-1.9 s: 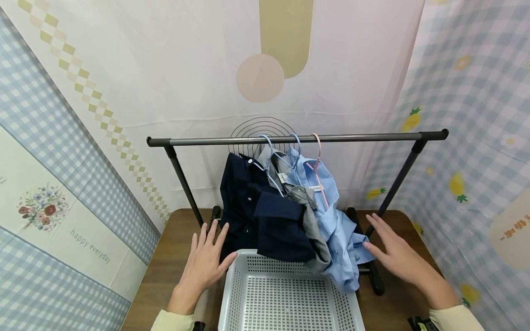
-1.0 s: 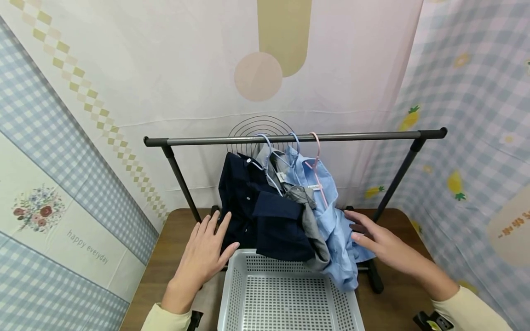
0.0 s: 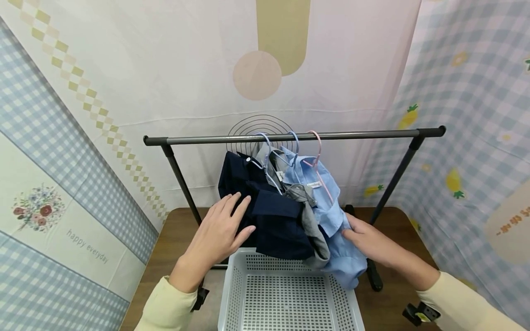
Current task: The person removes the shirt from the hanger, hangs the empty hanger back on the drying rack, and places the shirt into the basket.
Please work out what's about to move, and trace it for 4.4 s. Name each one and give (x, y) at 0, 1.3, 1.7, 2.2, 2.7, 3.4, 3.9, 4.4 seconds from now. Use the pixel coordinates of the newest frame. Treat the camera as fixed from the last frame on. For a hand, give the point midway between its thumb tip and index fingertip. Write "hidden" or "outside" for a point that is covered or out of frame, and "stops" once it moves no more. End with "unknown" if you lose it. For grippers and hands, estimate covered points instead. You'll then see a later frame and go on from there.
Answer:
light blue button-up shirt: (334, 219) (358, 214) (369, 213) (370, 215) (379, 218) (383, 212) (382, 205) (381, 202)
pink wire hanger: (320, 175) (343, 169) (353, 159) (346, 164) (355, 164) (354, 155) (346, 148) (342, 147)
left hand: (254, 211) (289, 185) (311, 156) (335, 150) (360, 144) (362, 132) (354, 122) (349, 121)
right hand: (337, 218) (386, 212) (405, 204) (407, 205) (424, 202) (435, 185) (443, 210) (393, 231)

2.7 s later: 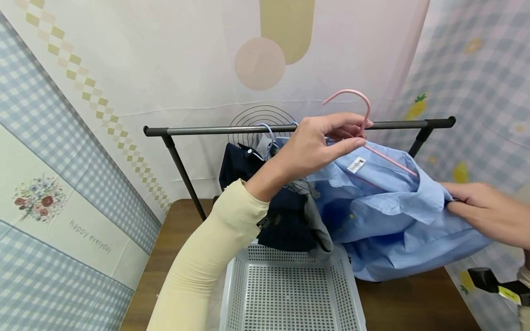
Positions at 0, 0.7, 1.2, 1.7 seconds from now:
light blue button-up shirt: (385, 211) (389, 205) (388, 198) (387, 195)
pink wire hanger: (361, 156) (360, 147) (352, 139) (348, 138)
left hand: (368, 134) (371, 123) (362, 112) (357, 110)
right hand: (431, 195) (444, 178) (450, 204) (397, 224)

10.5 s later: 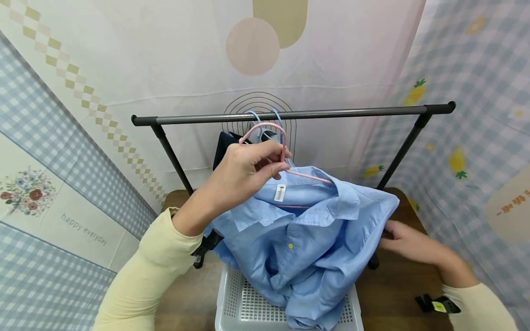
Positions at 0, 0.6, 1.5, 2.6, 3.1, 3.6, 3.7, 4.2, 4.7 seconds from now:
pink wire hanger: (283, 186) (283, 189) (286, 191) (278, 193) (274, 192) (274, 194) (273, 195) stops
left hand: (290, 165) (291, 170) (295, 170) (288, 172) (284, 172) (283, 176) (282, 176) (277, 177) (276, 174)

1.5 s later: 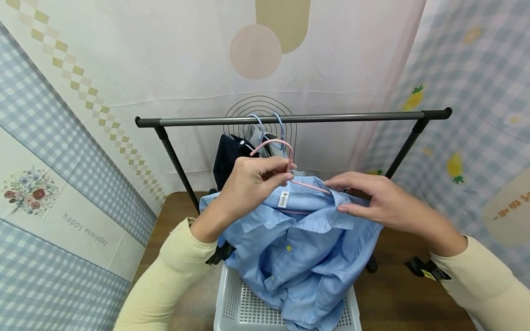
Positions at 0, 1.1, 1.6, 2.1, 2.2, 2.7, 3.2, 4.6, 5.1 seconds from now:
pink wire hanger: (287, 193) (279, 195) (274, 193) (274, 196) (274, 196) (270, 198) (270, 196) (259, 201) (255, 201)
left hand: (296, 173) (288, 174) (284, 174) (283, 178) (283, 178) (277, 179) (277, 176) (263, 182) (259, 177)
right hand: (333, 197) (343, 199) (357, 204) (361, 205) (361, 205) (360, 206) (363, 206) (363, 210) (366, 209)

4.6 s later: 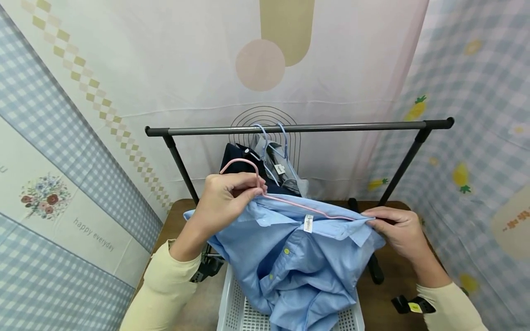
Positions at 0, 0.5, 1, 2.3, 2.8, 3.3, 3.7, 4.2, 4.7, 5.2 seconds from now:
light blue button-up shirt: (294, 257) (294, 256) (285, 255) (283, 263) stops
pink wire hanger: (262, 209) (259, 208) (255, 204) (278, 207) (282, 205) (286, 207) (289, 207) (290, 207) (291, 208) (299, 207)
left hand: (266, 190) (262, 185) (259, 177) (285, 181) (290, 180) (296, 180) (298, 181) (299, 181) (300, 181) (293, 189)
right hand: (367, 219) (370, 218) (361, 229) (373, 223) (353, 217) (341, 219) (341, 220) (344, 223) (344, 221) (353, 221)

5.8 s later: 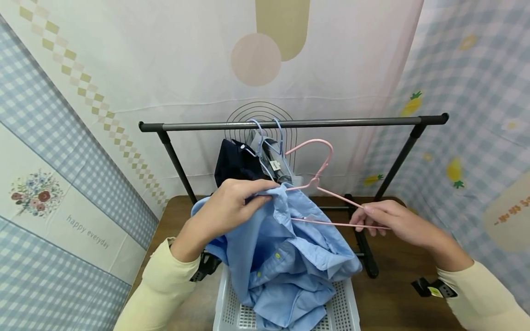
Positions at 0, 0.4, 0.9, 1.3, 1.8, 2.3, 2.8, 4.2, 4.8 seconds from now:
light blue button-up shirt: (282, 257) (280, 259) (278, 260) (277, 258) (279, 258) (278, 258) (277, 259) (290, 265) (290, 277)
pink wire hanger: (311, 201) (325, 202) (359, 201) (407, 186) (399, 175) (393, 166) (381, 175) (371, 172) (371, 172)
left hand: (277, 193) (268, 196) (256, 198) (255, 194) (260, 195) (262, 196) (263, 197) (304, 203) (301, 234)
right hand: (361, 216) (373, 219) (411, 218) (449, 214) unknown

